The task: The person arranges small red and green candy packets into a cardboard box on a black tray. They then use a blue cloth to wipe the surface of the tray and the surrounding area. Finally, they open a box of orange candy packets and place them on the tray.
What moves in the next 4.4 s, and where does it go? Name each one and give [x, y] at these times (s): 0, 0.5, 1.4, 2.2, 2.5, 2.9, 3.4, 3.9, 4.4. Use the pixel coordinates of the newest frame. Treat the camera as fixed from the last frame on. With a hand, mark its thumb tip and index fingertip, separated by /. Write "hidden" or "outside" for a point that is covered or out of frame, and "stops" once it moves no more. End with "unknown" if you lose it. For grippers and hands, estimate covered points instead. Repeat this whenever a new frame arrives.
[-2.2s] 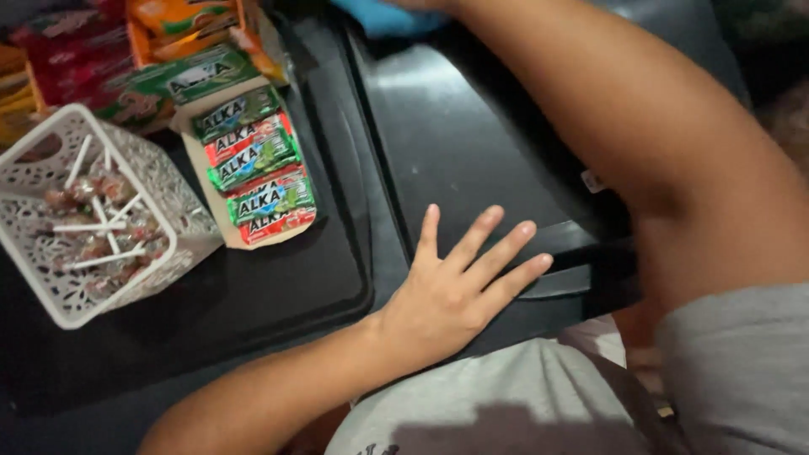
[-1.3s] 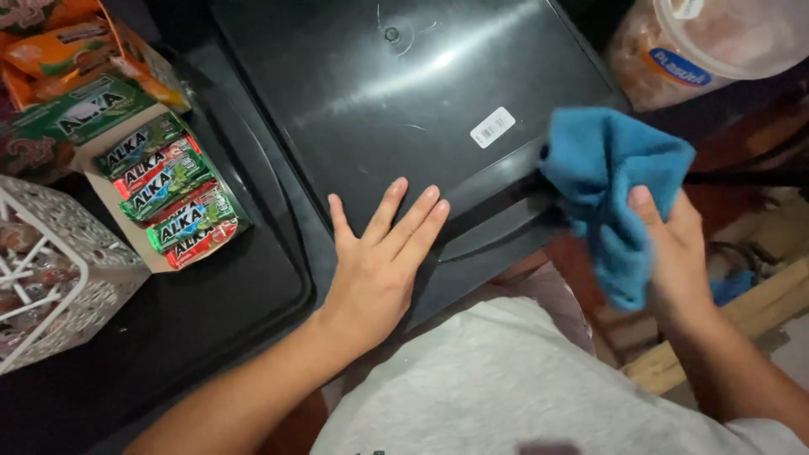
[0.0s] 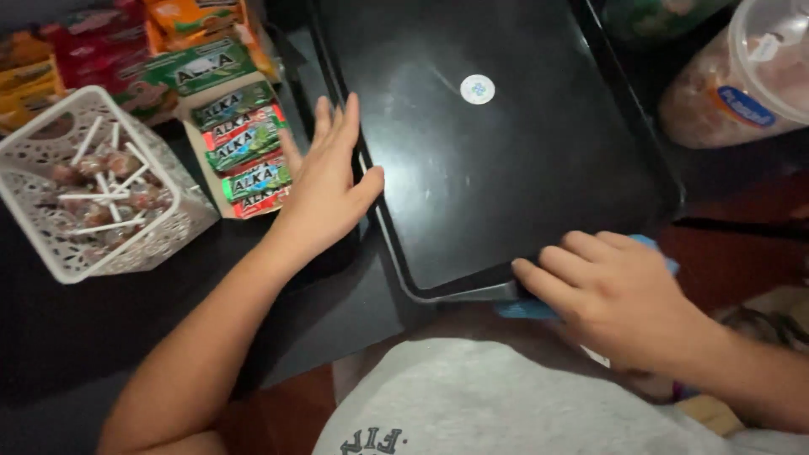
blue cloth: [556, 301] [604, 185] [553, 125] [408, 135] [492, 218] [671, 207] [634, 176] [606, 142] [509, 194]
black plastic tray: [493, 126] [481, 124] [474, 139] [495, 170] [510, 140] [487, 148] [486, 133] [471, 127] [468, 127]
left hand: [379, 167]/[355, 96] [387, 170]/[371, 105] [377, 181]/[381, 120] [366, 163]/[379, 95] [376, 163]/[376, 99] [377, 172]/[383, 118] [468, 278]/[455, 191] [407, 233]/[402, 177] [444, 302]/[444, 253]
right hand: [545, 309]/[525, 268] [601, 207]/[653, 102] [497, 118]/[549, 70] [370, 84]/[375, 83] [479, 267]/[415, 236] [694, 265]/[606, 231] [636, 168]/[623, 99] [552, 135]/[548, 102] [471, 248]/[447, 227]

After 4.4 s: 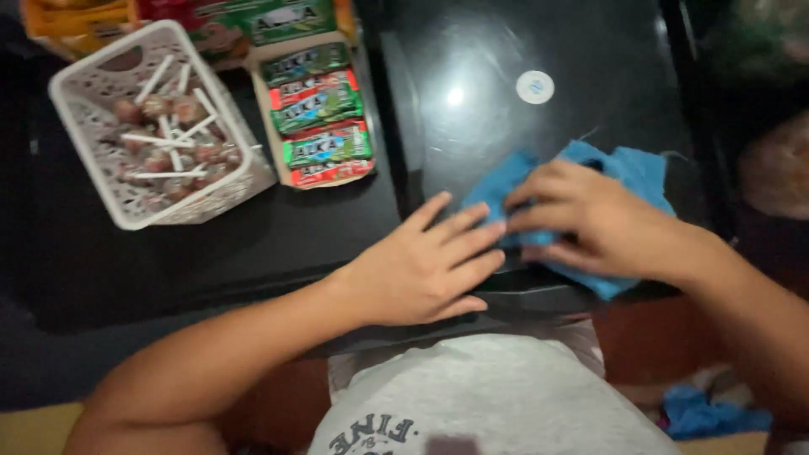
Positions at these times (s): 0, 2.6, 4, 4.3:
blue cloth: [575, 209] [567, 199] [567, 199] [562, 176]
black plastic tray: [537, 126] [550, 113] stops
Alka candy box: [316, 114] [316, 114] outside outside
left hand: [486, 308]/[496, 258] [489, 297]/[478, 272] stops
right hand: [524, 257]/[502, 231] [507, 66]/[499, 11] [560, 8]/[568, 2] [556, 255]/[509, 225]

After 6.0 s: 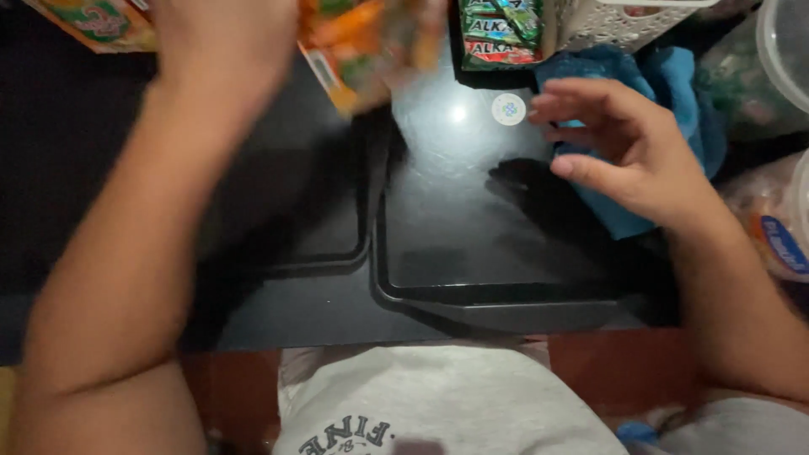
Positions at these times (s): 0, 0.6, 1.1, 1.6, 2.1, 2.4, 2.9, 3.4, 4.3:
orange Rinde 2 box: [369, 51] [516, 152] [492, 177] [487, 160] [496, 160] [489, 149] [496, 156] [490, 148] [492, 139]
orange Rinde 2 packet: hidden hidden [413, 116] [331, 107] [331, 107] [331, 107] [331, 107] [331, 107] hidden
orange Rinde 2 packet: hidden hidden hidden hidden [308, 124] [284, 173] stops
orange Rinde 2 packet: hidden hidden hidden hidden hidden hidden [396, 115] [293, 101] [293, 101]
left hand: outside/[338, 8] [497, 160]/[474, 147] [385, 93]/[392, 95] [414, 121]/[393, 117] [314, 119]/[322, 117] [346, 91]/[325, 65] [384, 104]/[377, 94] [444, 148]/[421, 126] unknown
right hand: [553, 167]/[551, 89] [544, 201]/[538, 96] [511, 207]/[490, 125] [514, 204]/[494, 118] [520, 177]/[505, 109] [520, 187]/[499, 101] [518, 182]/[497, 105] [512, 198]/[495, 101] [521, 180]/[506, 96]

